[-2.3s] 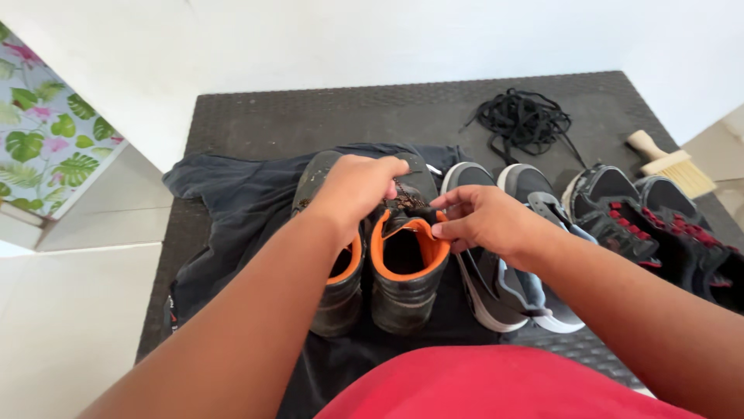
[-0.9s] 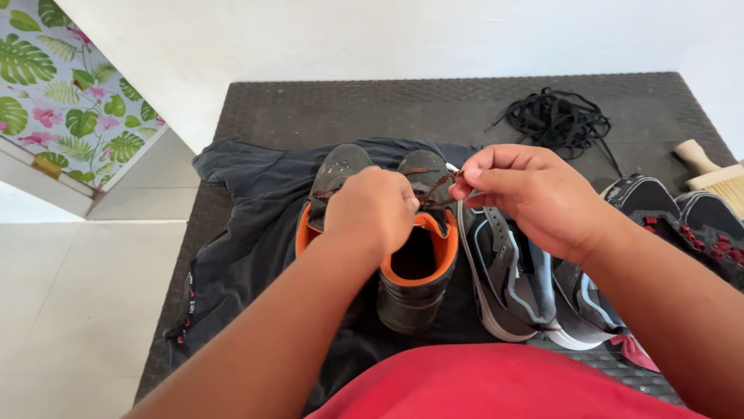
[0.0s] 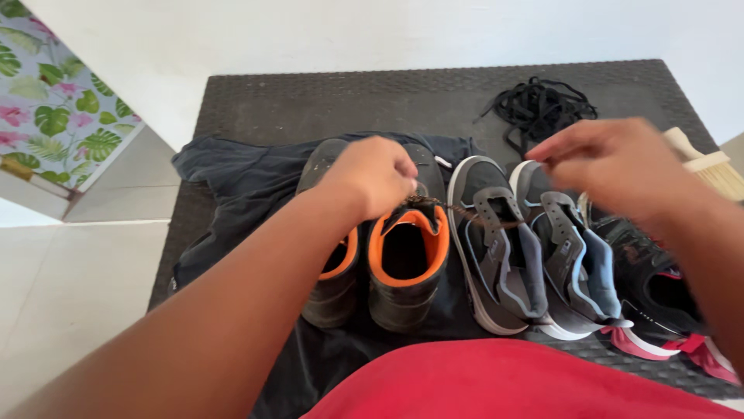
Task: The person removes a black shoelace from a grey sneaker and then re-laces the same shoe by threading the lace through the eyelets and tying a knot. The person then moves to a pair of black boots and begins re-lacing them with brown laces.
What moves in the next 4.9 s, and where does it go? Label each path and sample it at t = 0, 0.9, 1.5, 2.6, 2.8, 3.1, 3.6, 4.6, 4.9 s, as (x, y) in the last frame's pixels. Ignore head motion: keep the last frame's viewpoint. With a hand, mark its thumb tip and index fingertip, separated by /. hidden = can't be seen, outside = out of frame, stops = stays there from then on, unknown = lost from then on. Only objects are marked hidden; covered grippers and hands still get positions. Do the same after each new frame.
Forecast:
brown patterned shoelace: (435, 204) (430, 206) (422, 203) (419, 206) (421, 207) (416, 183) (392, 181) (443, 219) (445, 186)
left hand: (413, 184)/(409, 177) (416, 208)/(412, 205) (416, 194)/(408, 179) (408, 172)/(406, 183) (418, 170)/(408, 182) (424, 187)/(416, 183) (369, 135)/(365, 143) (398, 199)/(401, 191) (413, 198)/(413, 193)
right hand: (552, 172)/(538, 152) (424, 237)/(451, 238) (426, 204)/(436, 194) (424, 198)/(432, 207) (424, 196)/(421, 197) (425, 146)/(417, 149) (419, 200)/(415, 198) (442, 191)/(438, 202) (455, 164)/(451, 177)

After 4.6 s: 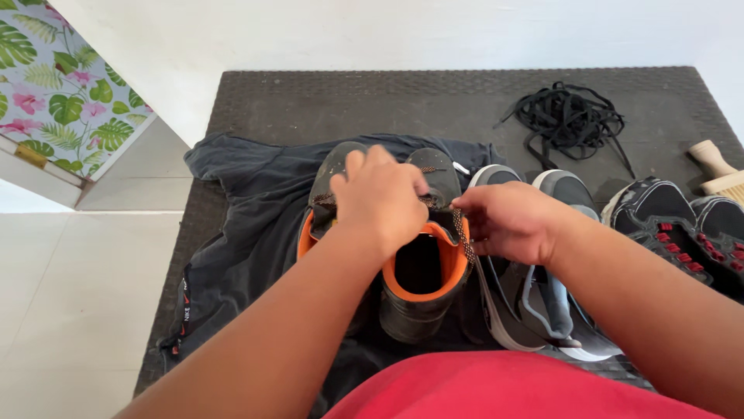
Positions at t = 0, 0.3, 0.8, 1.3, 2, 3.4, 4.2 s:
brown patterned shoelace: (462, 230) (465, 197) (448, 212) (442, 176) (438, 181) (434, 201) (446, 200)
left hand: (417, 210)/(420, 200) (432, 209)/(433, 203) (423, 190)/(416, 178) (426, 193)/(427, 193) (442, 196)/(437, 200) (413, 207)/(391, 205) (417, 211)/(405, 205)
right hand: (461, 201)/(456, 212) (476, 174)/(472, 188) (451, 202)/(456, 199) (452, 189)/(449, 183) (436, 155)/(436, 160) (458, 184)/(455, 171) (466, 205)/(462, 200)

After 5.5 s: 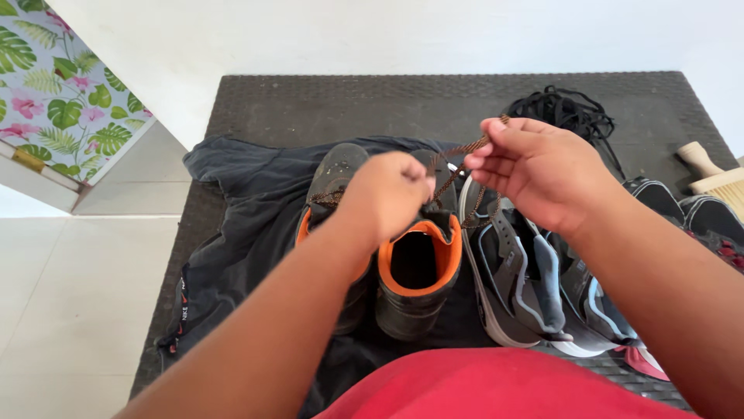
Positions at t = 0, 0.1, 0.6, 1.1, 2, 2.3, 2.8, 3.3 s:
brown patterned shoelace: (451, 169) (447, 169) (444, 206) (426, 192) (436, 197) (424, 191) (433, 180) (445, 170)
left hand: (433, 184)/(423, 188) (420, 161)/(420, 167) (415, 197)/(413, 197) (418, 157)/(416, 160) (421, 198)/(411, 193) (412, 181)/(408, 183) (442, 202)/(430, 200) (434, 181)/(433, 180)
right hand: (498, 121)/(490, 132) (518, 126)/(507, 133) (515, 184)/(515, 175) (443, 197)/(442, 202) (433, 201)/(438, 207) (431, 204)/(425, 198) (443, 168)/(435, 162) (448, 179)/(441, 178)

